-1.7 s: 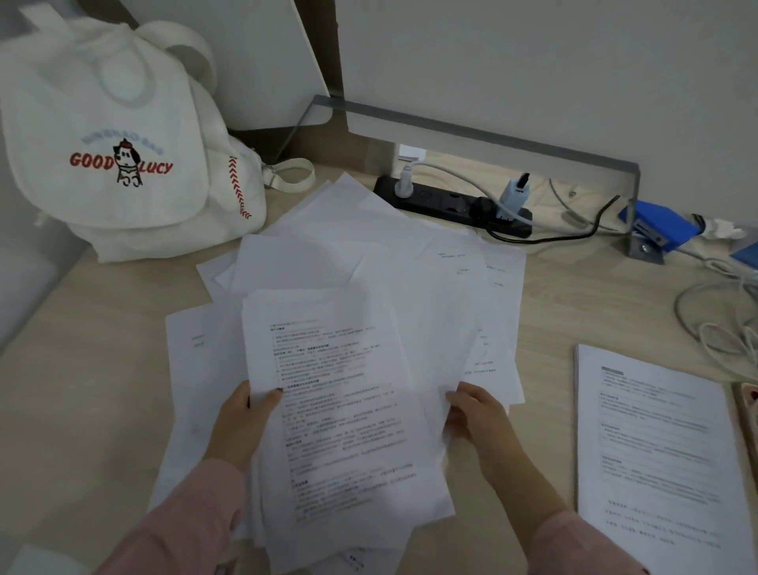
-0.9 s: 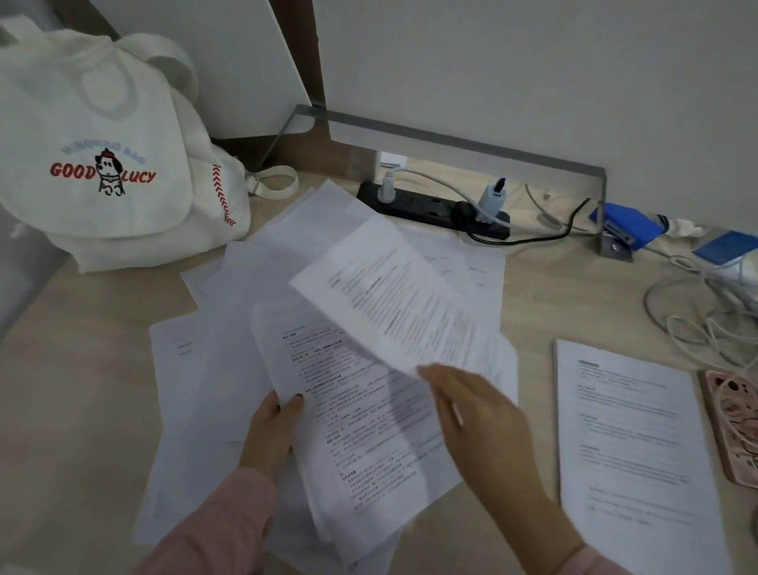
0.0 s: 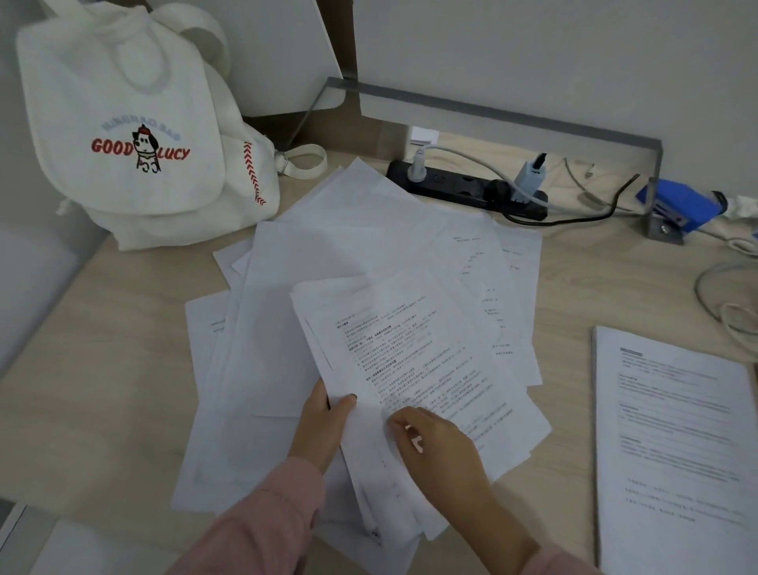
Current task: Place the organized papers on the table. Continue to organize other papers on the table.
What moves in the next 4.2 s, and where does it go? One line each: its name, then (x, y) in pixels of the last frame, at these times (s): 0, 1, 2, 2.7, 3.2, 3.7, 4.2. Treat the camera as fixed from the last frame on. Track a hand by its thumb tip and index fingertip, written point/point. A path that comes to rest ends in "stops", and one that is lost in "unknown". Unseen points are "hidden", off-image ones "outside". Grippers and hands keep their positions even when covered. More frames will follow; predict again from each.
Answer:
first stack of printed papers: (409, 403) (523, 280) (558, 320) outside outside (698, 449) (609, 398)
left hand: (356, 392)/(353, 365) (363, 299)/(382, 275) (414, 329)/(418, 294) (615, 426)/(640, 422) (635, 453)/(608, 406) (561, 417)/(555, 384) (364, 387)/(331, 343)
right hand: (394, 415)/(387, 418) (537, 312)/(538, 280) (550, 348)/(543, 329) outside/(749, 468) (751, 481)/(737, 461) (698, 457)/(701, 434) (464, 367)/(455, 346)

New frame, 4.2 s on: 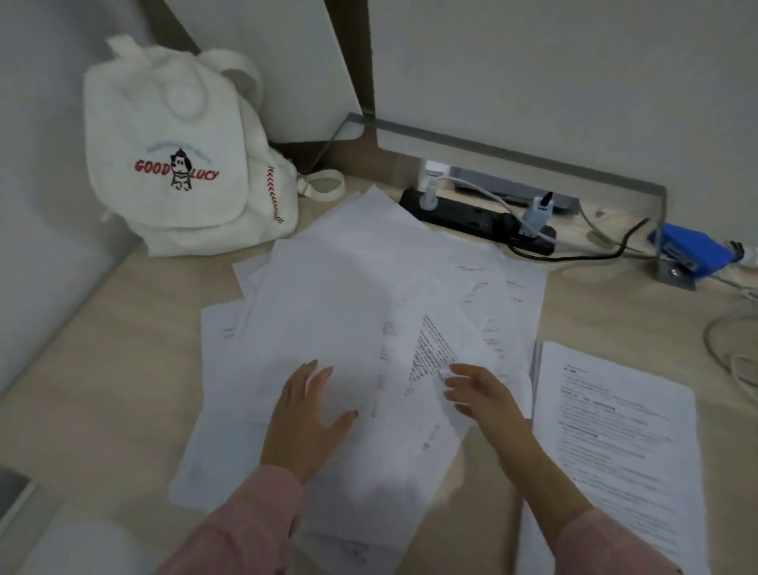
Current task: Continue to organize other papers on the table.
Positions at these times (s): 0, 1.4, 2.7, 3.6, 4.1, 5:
second stack of printed papers: hidden (336, 330) (266, 359) (309, 415) (325, 385) (308, 402)
printed sheet with boxed text: hidden (416, 407) (396, 328) (396, 328) (396, 328) (411, 344)
left hand: (355, 404)/(328, 358) (281, 331)/(297, 313) (226, 415)/(230, 398) (275, 439)/(273, 416) (287, 404)/(287, 391) (249, 423)/(257, 419)
right hand: (453, 393)/(447, 372) (450, 394)/(441, 403) (447, 288)/(447, 287) (369, 406)/(370, 410) (362, 387)/(351, 379) (448, 342)/(456, 353)

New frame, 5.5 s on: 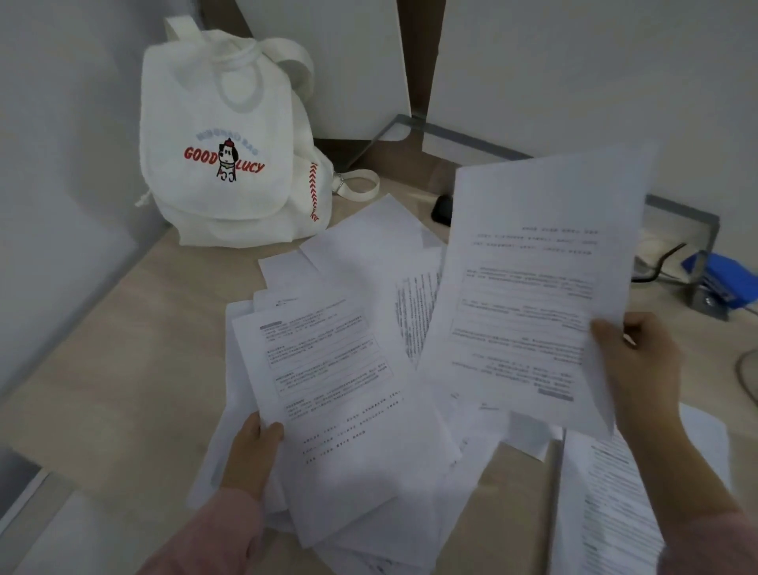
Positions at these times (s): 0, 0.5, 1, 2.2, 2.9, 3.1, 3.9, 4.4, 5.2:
second stack of printed papers: (338, 409) (338, 388) (341, 379) (333, 375) (333, 367) (335, 366) (404, 392) (345, 404) (334, 396)
printed sheet with boxed text: (533, 290) (570, 312) (548, 311) (435, 321) (442, 339) (446, 349) (415, 380) (342, 398) (328, 391)
sheet with dense text: hidden hidden hidden hidden hidden hidden (375, 244) (375, 244) (455, 251)
left hand: (281, 427)/(287, 426) (292, 429)/(295, 413) (308, 417)/(310, 400) (319, 399)/(327, 391) (318, 400)/(325, 388) (318, 400)/(323, 387) (317, 407)/(329, 403) (301, 412)/(296, 396) (297, 414)/(292, 399)
right hand: (603, 317)/(602, 318) (599, 369)/(608, 373) (555, 369)/(556, 370) (518, 358)/(521, 349) (531, 327)/(538, 346) (519, 386)/(533, 393) (505, 396)/(492, 394) (485, 377)/(486, 362) (512, 270)/(501, 274)

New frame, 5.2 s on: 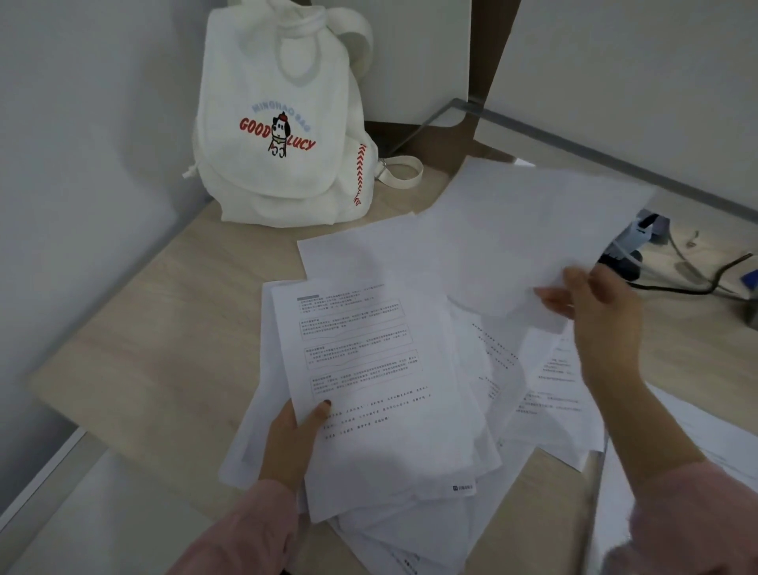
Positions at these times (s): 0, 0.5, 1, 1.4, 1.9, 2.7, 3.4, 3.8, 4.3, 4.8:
second stack of printed papers: (367, 385) (361, 397) (374, 378) (373, 377) (300, 391) (386, 386) (389, 411) (383, 419) (376, 423) (415, 415)
sheet with dense text: (527, 243) (438, 332) (380, 372) (372, 371) (301, 383) (383, 379) hidden hidden (363, 409) hidden
printed sheet with title: hidden hidden (377, 247) (377, 247) (377, 247) (537, 257) (429, 371) (422, 383) (500, 382) (424, 418)
left hand: (330, 400)/(324, 385) (332, 396)/(332, 387) (341, 394)/(337, 383) (332, 399)/(330, 376) (258, 418)/(256, 396) (341, 410)/(341, 390) (371, 403)/(366, 395) (358, 406)/(357, 389) (321, 413)/(337, 396) (367, 367)/(365, 357)
right hand: (572, 269)/(558, 273) (485, 413)/(462, 396) (463, 447)/(441, 439) (488, 430)/(472, 400) (480, 365)/(491, 356) (647, 311)/(629, 293) (446, 474)/(435, 471) (509, 443)/(511, 476) (620, 425)/(612, 388) (505, 323)/(473, 310)

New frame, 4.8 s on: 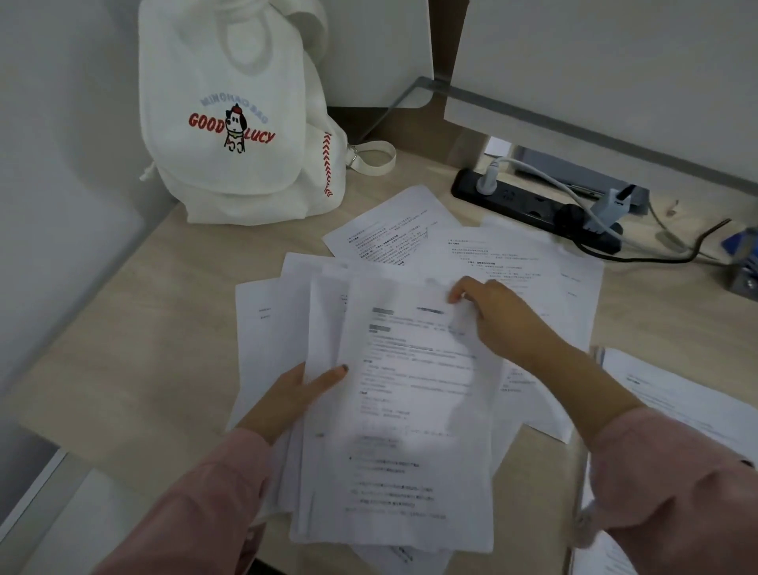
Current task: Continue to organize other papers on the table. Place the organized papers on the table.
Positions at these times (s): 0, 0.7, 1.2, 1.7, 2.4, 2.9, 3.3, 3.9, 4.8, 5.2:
second stack of printed papers: (397, 409) (461, 256) (522, 292) (537, 320) (740, 528) (712, 512) (699, 476) stops
printed sheet with title: (409, 409) (451, 281) (501, 298) (509, 320) (721, 522) (693, 507) hidden hidden hidden hidden
left hand: (347, 364)/(345, 353) (372, 307)/(374, 274) (418, 302)/(414, 258) (431, 335)/(433, 307) (619, 450)/(632, 429) (616, 474)/(610, 447) (507, 440)/(513, 420) (388, 480)/(343, 415) (384, 482)/(353, 410) (366, 454)/(353, 410)
right hand: (484, 308)/(452, 298) (536, 307)/(523, 276) (589, 321)/(583, 288) (591, 356)/(580, 328) outside (746, 548)/(743, 499) (648, 460)/(644, 427) (466, 434)/(467, 421) (418, 434)/(405, 419) (416, 447)/(402, 434)

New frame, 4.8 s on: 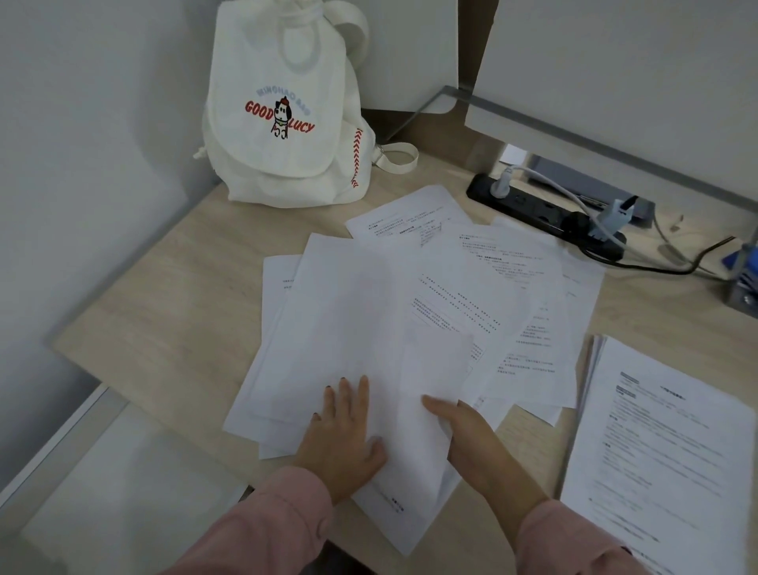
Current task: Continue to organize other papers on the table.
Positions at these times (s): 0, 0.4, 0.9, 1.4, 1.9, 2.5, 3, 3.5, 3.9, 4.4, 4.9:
third stack of printed papers: (332, 332) (330, 334) (371, 307) (358, 354) (375, 352) (353, 354) (347, 362) (344, 377) (309, 384) (314, 394) (324, 419)
left hand: (384, 437)/(361, 376) (370, 412)/(361, 375) (303, 374)/(315, 355) (307, 421)/(315, 400) (337, 392)/(334, 387) (295, 396)/(297, 382) (287, 416)/(287, 396) (285, 420)/(295, 400) (278, 430)/(290, 414) (274, 450)/(286, 429) (276, 430)/(279, 409)
right hand: (418, 399)/(407, 388) (416, 408)/(404, 398) (539, 370)/(532, 360) (502, 366)/(474, 303) (407, 442)/(393, 400) (482, 392)/(481, 386) (475, 361)/(470, 360) (561, 286)/(536, 259) (474, 371)/(457, 366) (412, 314)/(385, 307) (301, 339)/(291, 311)

